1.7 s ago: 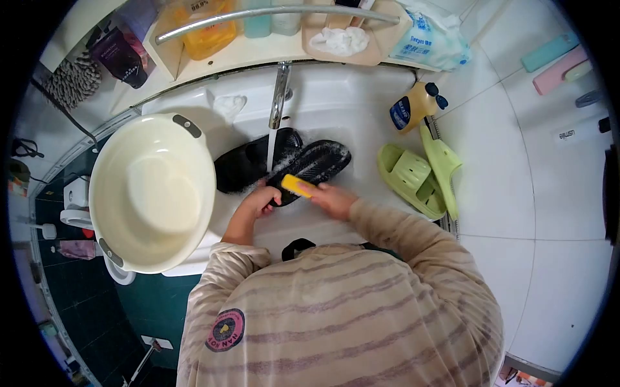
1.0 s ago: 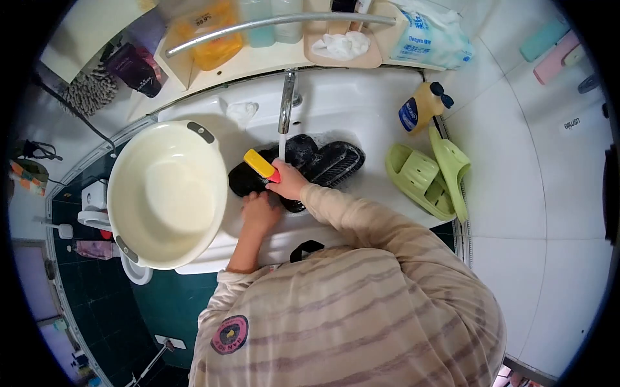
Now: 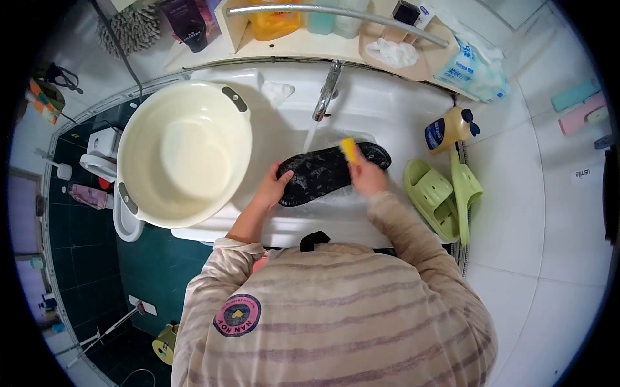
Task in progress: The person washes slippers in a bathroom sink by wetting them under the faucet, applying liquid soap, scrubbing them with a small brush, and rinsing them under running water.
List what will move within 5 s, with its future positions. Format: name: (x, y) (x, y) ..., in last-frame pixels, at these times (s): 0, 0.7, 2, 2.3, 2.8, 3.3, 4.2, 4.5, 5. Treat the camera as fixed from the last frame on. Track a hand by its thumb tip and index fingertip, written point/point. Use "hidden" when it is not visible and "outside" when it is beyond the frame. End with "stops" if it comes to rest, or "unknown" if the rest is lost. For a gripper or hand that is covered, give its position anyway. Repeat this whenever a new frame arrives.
black slide slipper: (322, 174) (331, 166) (326, 166) (330, 163) (333, 167) (326, 160) (287, 154) (309, 142) (324, 144)
yellow scrub brush with red handle: (352, 155) (300, 172) (354, 145) (335, 147) (380, 94) (388, 100) stops
left hand: (292, 171)/(289, 163) (284, 178)/(286, 163) (280, 173)/(283, 159) (300, 183)/(291, 150) (298, 195)/(302, 158) (293, 182)/(303, 157) (288, 192)/(294, 165) (295, 185)/(310, 157) (295, 180)/(297, 165)
right hand: (345, 168)/(349, 146) (312, 180)/(308, 156) (350, 157)/(356, 139) (339, 161)/(341, 137) (385, 103)/(384, 89) (347, 136)/(353, 131) (325, 114)/(315, 114) (351, 115)/(337, 112) (380, 118)/(376, 112)

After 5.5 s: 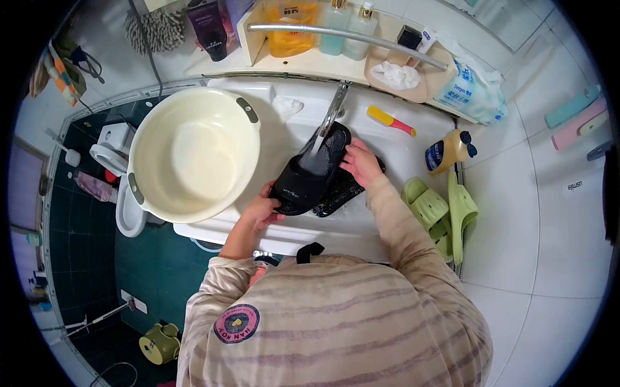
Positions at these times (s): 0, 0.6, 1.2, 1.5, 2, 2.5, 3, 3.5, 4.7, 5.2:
black slide slipper: (344, 192) (344, 192) (347, 183) (347, 184) (324, 172) (290, 183) (304, 197) (322, 210) (290, 188) (262, 226)
black slide slipper: (310, 170) (316, 165) (283, 183) (273, 184) (248, 195) (228, 208) (230, 210) (252, 227) (273, 226) (269, 245)
left hand: (280, 204)/(281, 181) (281, 197)/(277, 174) (257, 203)/(256, 171) (244, 207)/(241, 173) (220, 228)/(212, 192) (202, 243)/(191, 208) (205, 239)/(197, 207) (225, 242)/(220, 217) (234, 239)/(238, 218) (246, 235)/(254, 218)
right hand: (346, 147)/(342, 138) (353, 141)/(351, 135) (375, 175)/(385, 172) (359, 177)/(367, 175) (353, 157)/(354, 153) (324, 155)/(317, 151) (333, 161)/(323, 160) (346, 185)/(343, 160) (322, 185)/(312, 166) (308, 212)/(294, 203)

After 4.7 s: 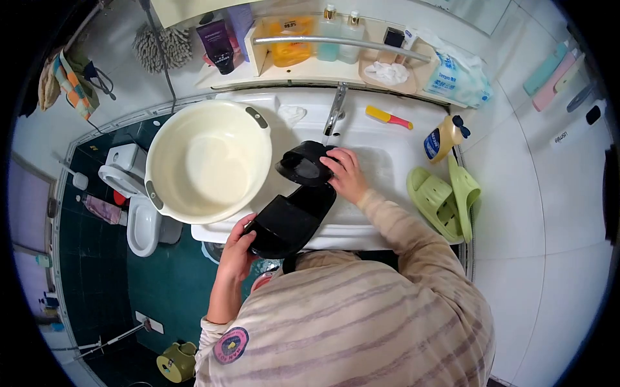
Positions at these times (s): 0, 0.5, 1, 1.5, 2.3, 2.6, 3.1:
black slide slipper: (308, 164) (298, 191) (291, 199) (274, 222) (251, 253) (248, 256) (244, 264)
black slide slipper: (291, 219) (288, 237) (281, 239) (288, 241) (269, 269) (265, 272) (261, 281)
left hand: (254, 233)/(256, 214) (265, 229)/(272, 213) (260, 233)/(270, 221) (256, 251)/(267, 245) (245, 285)/(255, 275) (245, 287)/(253, 277) (244, 295)/(250, 284)
right hand: (332, 178)/(322, 160) (322, 200)/(310, 189) (312, 220)/(294, 217) (347, 85)/(347, 82) (345, 79)/(340, 71) (345, 79)/(344, 70) (350, 73)/(350, 68)

